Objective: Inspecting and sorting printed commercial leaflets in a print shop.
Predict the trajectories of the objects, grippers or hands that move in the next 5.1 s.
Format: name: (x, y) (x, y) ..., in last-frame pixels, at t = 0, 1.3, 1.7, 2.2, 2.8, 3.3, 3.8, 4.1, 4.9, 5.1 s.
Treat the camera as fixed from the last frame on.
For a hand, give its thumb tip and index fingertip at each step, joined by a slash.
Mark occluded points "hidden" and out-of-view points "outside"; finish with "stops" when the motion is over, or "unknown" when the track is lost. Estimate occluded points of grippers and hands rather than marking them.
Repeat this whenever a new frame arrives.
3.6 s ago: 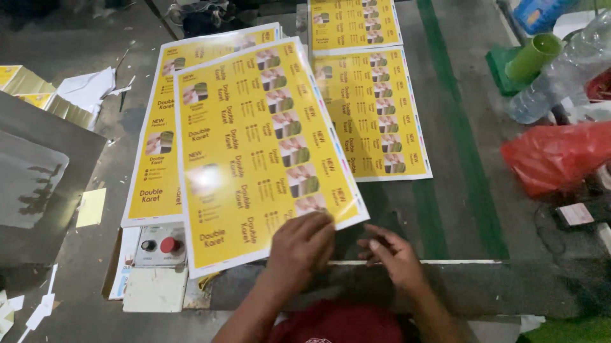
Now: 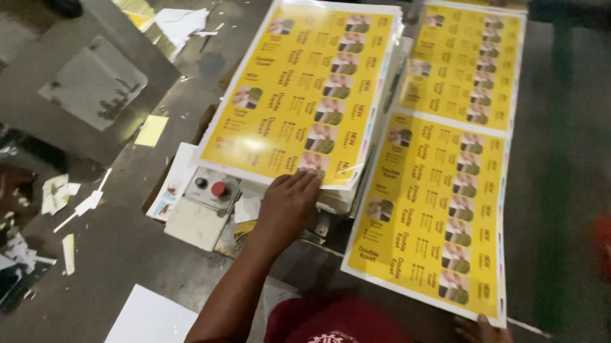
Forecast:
yellow printed leaflet sheet: (434, 212) (560, 24) (560, 24) (560, 24) (560, 24) (560, 24) (560, 24) (560, 24) hidden hidden
yellow printed leaflet sheet: (304, 93) (485, 179) (480, 207) (475, 222) (467, 177) (587, 39) stops
yellow printed leaflet sheet: hidden (309, 90) (309, 90) (309, 90) (308, 90) (355, 140) (412, 179) (443, 205) (441, 198) (443, 180)
left hand: (315, 198)/(317, 178) (421, 281)/(430, 263) (356, 212)/(357, 191) (321, 206)/(317, 180) (309, 196)/(316, 179) (390, 242)/(396, 230) (378, 236)/(379, 212) (331, 211)/(310, 167) (314, 187)/(318, 176) (313, 185)/(318, 173)
right hand: (482, 318)/(484, 305) (424, 277)/(419, 260) (487, 303)/(483, 294) (494, 331)/(486, 329) (466, 262)/(463, 258) (434, 276)/(434, 255) (472, 288)/(469, 275) (495, 325)/(491, 316) (471, 298)/(470, 292) (472, 273)/(470, 267)

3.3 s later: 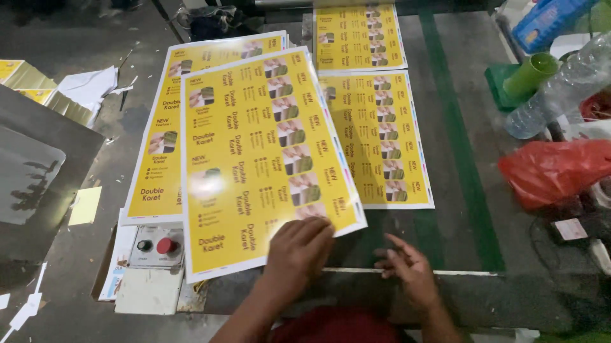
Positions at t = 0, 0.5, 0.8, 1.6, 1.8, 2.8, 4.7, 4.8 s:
yellow printed leaflet sheet: (263, 160) (335, 177) (378, 190) (375, 184) (371, 168) (384, 100) hidden hidden
yellow printed leaflet sheet: (167, 124) (167, 124) (167, 124) (223, 123) (222, 122) (334, 171) (322, 61) (322, 61)
yellow printed leaflet sheet: hidden hidden hidden hidden hidden (202, 124) (259, 153) (268, 151)
left hand: (331, 240)/(332, 227) (322, 238)/(317, 215) (276, 229)/(244, 194) (249, 213)/(249, 201) (248, 210)/(249, 198) (319, 236)/(316, 213) (351, 230)/(352, 215) (359, 230)/(361, 214)
right hand: (391, 255)/(388, 236) (426, 253)/(421, 243) (456, 279)/(451, 272) (432, 262)/(430, 258) (425, 240)/(423, 235) (424, 251)/(417, 241) unknown

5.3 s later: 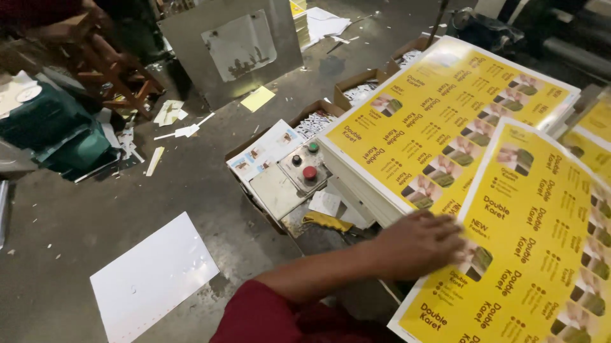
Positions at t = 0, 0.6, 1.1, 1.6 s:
yellow printed leaflet sheet: (494, 258) (509, 318) (532, 290) (603, 279)
yellow printed leaflet sheet: (449, 124) (449, 126) (447, 126) (462, 176)
left hand: (453, 267)/(461, 240) (410, 221)/(419, 212) (414, 220)/(420, 212) (457, 293)/(467, 286)

